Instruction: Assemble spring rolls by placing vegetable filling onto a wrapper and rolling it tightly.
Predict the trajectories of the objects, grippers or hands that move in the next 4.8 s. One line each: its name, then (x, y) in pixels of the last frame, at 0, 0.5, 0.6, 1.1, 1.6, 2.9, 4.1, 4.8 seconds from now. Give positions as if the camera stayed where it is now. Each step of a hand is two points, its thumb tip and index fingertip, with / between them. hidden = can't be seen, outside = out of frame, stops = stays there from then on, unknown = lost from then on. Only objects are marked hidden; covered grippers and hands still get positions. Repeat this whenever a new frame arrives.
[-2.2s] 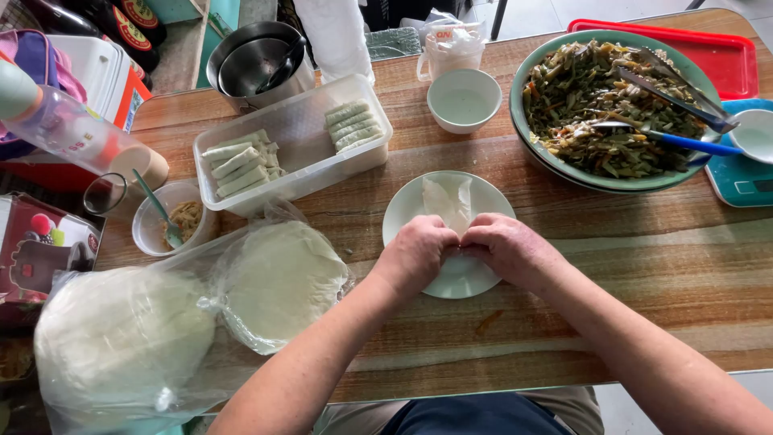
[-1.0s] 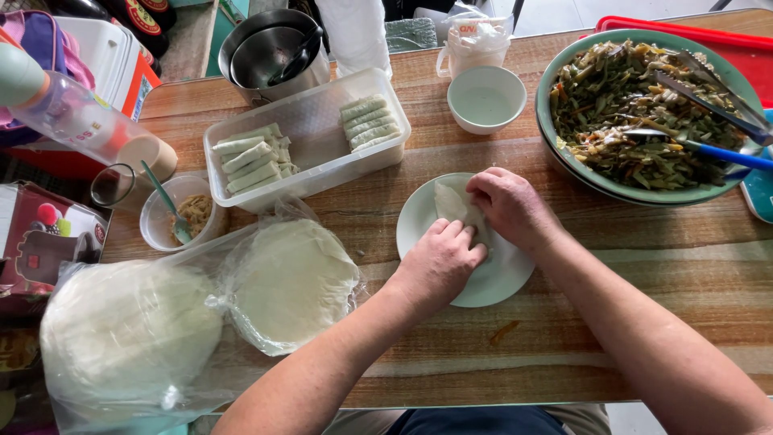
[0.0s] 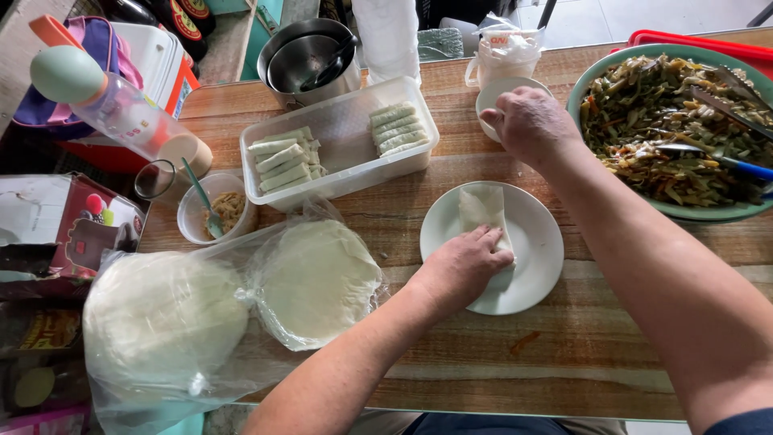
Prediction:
left hand: (484, 268)/(502, 250) (484, 270)/(502, 256) (487, 269)/(505, 257) (484, 267)/(505, 251) (504, 265)/(501, 247) (481, 254)/(484, 252) (485, 242)/(477, 241) (477, 249)/(489, 242)
right hand: (482, 111)/(503, 115) (469, 178)/(478, 184) (474, 181)/(482, 183) (461, 179)/(466, 177) (509, 232)/(508, 225) (512, 257)/(499, 251) (501, 244)/(497, 240) (495, 198)/(493, 195)

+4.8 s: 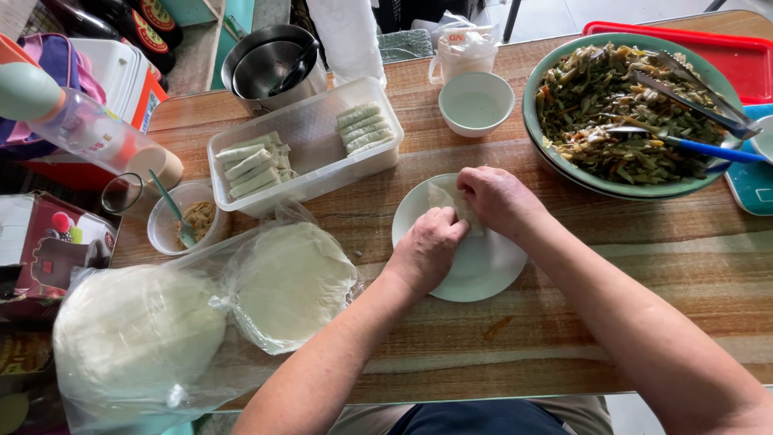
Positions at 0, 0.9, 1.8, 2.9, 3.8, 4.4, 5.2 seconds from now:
left hand: (450, 241)/(461, 233) (452, 237)/(458, 233) (463, 240)/(457, 236) (464, 235)/(464, 232) (462, 230)/(470, 230) (457, 235)/(457, 237) (450, 229)/(455, 227)
right hand: (464, 190)/(463, 188) (474, 226)/(471, 223) (474, 249)/(472, 242) (473, 215)/(473, 211) (490, 228)/(465, 220) (475, 233)/(472, 231) (489, 212)/(478, 196)

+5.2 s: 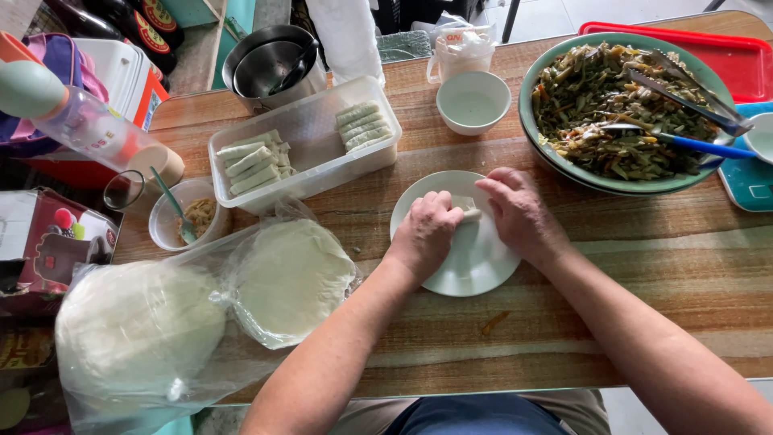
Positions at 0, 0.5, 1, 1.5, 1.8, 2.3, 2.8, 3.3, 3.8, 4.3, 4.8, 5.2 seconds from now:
spring roll in a white wrapper: (464, 210) (459, 223) (456, 222) (459, 223) (455, 214) (452, 212) (457, 213) (450, 206) (421, 196) (258, 178) (207, 167) (202, 167)
left hand: (447, 226)/(452, 224) (456, 227)/(456, 222) (442, 229)/(443, 231) (444, 238)/(447, 226) (442, 227)/(448, 224) (443, 216)/(444, 220) (444, 229)/(449, 195) (436, 212)/(440, 213) (412, 200)/(414, 194) (256, 196)/(241, 171) (256, 261)/(249, 243) (253, 261)/(247, 250)
right hand: (485, 208)/(474, 192) (472, 228)/(469, 215) (467, 228)/(463, 219) (467, 226)/(463, 222) (469, 225)/(459, 215) (468, 213)/(459, 214) (478, 225)/(460, 195) (469, 207)/(457, 199) (446, 193)/(442, 190) (312, 167)/(308, 161) (266, 141)/(260, 127) (315, 312)/(278, 280)

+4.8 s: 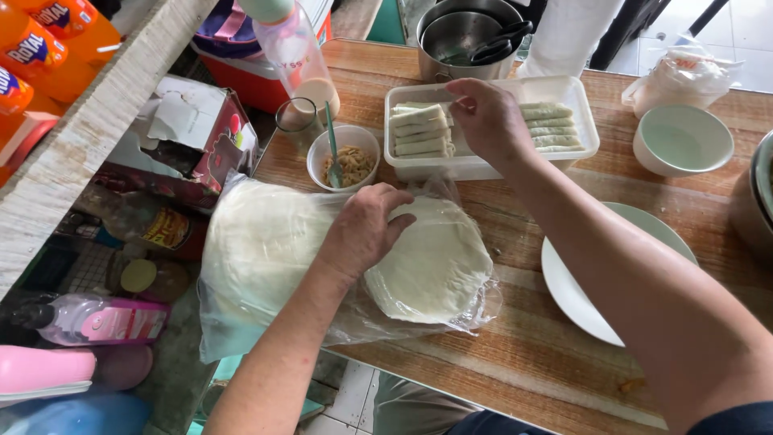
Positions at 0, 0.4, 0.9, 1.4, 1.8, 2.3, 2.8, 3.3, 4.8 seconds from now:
thin round white wrapper: (426, 261) (426, 261) (432, 255) (429, 247) (428, 243) (426, 243) (429, 242) (427, 245) (457, 209)
left hand: (412, 220)/(409, 201) (407, 220)/(401, 207) (451, 299)/(434, 260) (441, 284)/(432, 256) (430, 268)/(426, 264) (426, 257)/(424, 252) (401, 225)/(396, 223) (418, 246)/(414, 241) (425, 282)/(402, 199)
right hand: (450, 105)/(448, 89) (438, 287)/(412, 244) (440, 230)/(438, 221) (483, 234)/(471, 215) (477, 230)/(470, 213) (448, 259)/(448, 252) (455, 302)/(452, 292) (442, 235)/(442, 229) (485, 179)/(483, 175)

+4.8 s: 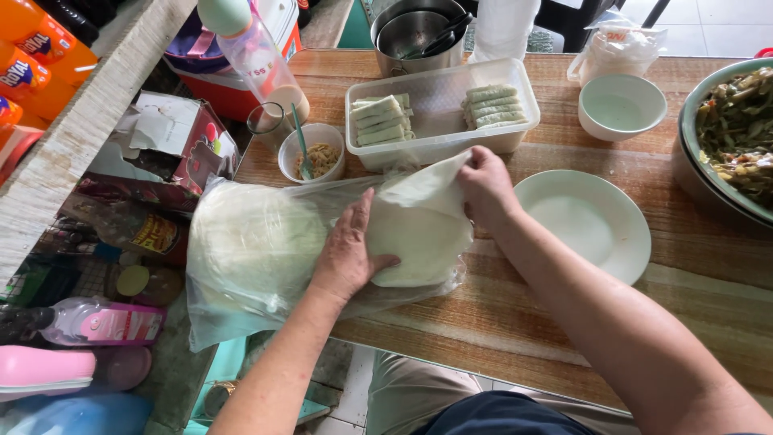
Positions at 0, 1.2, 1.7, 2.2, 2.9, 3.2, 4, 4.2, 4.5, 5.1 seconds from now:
thin round white wrapper: (425, 196) (550, 192) (562, 190) (559, 202) (433, 201) (407, 193) (408, 223) stops
thin round white wrapper: hidden hidden hidden (605, 196) (664, 166) (640, 186) (594, 215) (608, 206) (586, 218) (589, 212)
left hand: (399, 264)/(368, 189) (556, 204)/(552, 209) (553, 198)/(558, 193) (564, 211)/(566, 202) (392, 177)/(409, 166) (361, 165)/(384, 158) (571, 187)/(564, 181) (550, 196)/(551, 198) (541, 182)/(533, 167) (574, 261)/(576, 215)
right hand: (448, 166)/(446, 163) (556, 237)/(568, 208) (579, 231)/(576, 197) (589, 215)/(589, 217) (695, 138)/(680, 153) (651, 137)/(634, 149) (599, 207)/(584, 165) (624, 211)/(609, 186) (600, 181)/(597, 161) (604, 178)/(599, 162)

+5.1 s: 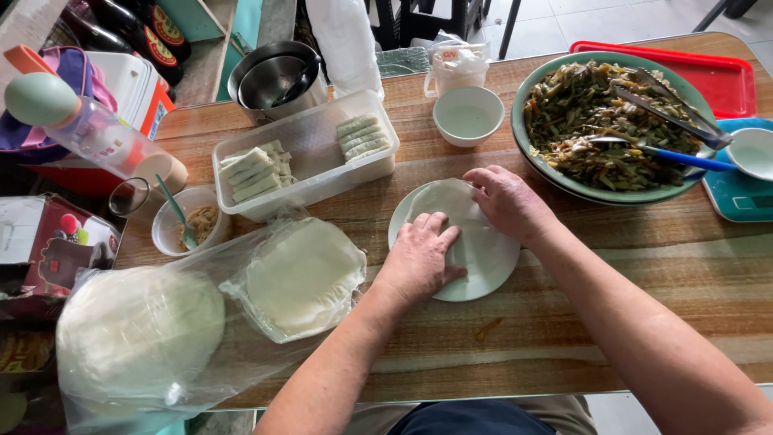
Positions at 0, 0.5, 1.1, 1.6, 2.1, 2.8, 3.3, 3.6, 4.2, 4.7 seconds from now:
thin round white wrapper: (457, 232) (451, 214) stops
metal tongs: (672, 106) (672, 106) (654, 101) (647, 99) (649, 91) (634, 82) (495, 212) (488, 230) (615, 107) (641, 91)
left hand: (464, 275)/(457, 230) (459, 278)/(453, 227) (458, 251)/(449, 205) (457, 251)/(449, 206) (459, 257)/(454, 209) (434, 239)/(447, 209) (423, 212)/(438, 199) (426, 224)/(436, 215) (424, 217)/(433, 212) (426, 216)/(435, 207)
right hand: (472, 193)/(465, 178) (637, 146)/(642, 149) (674, 123)/(688, 125) (681, 122)/(687, 117) (679, 102)/(678, 83) (661, 93)/(655, 80) (528, 220)/(511, 211) (523, 235)/(506, 222) (631, 124)/(634, 109) (669, 93)/(671, 86)

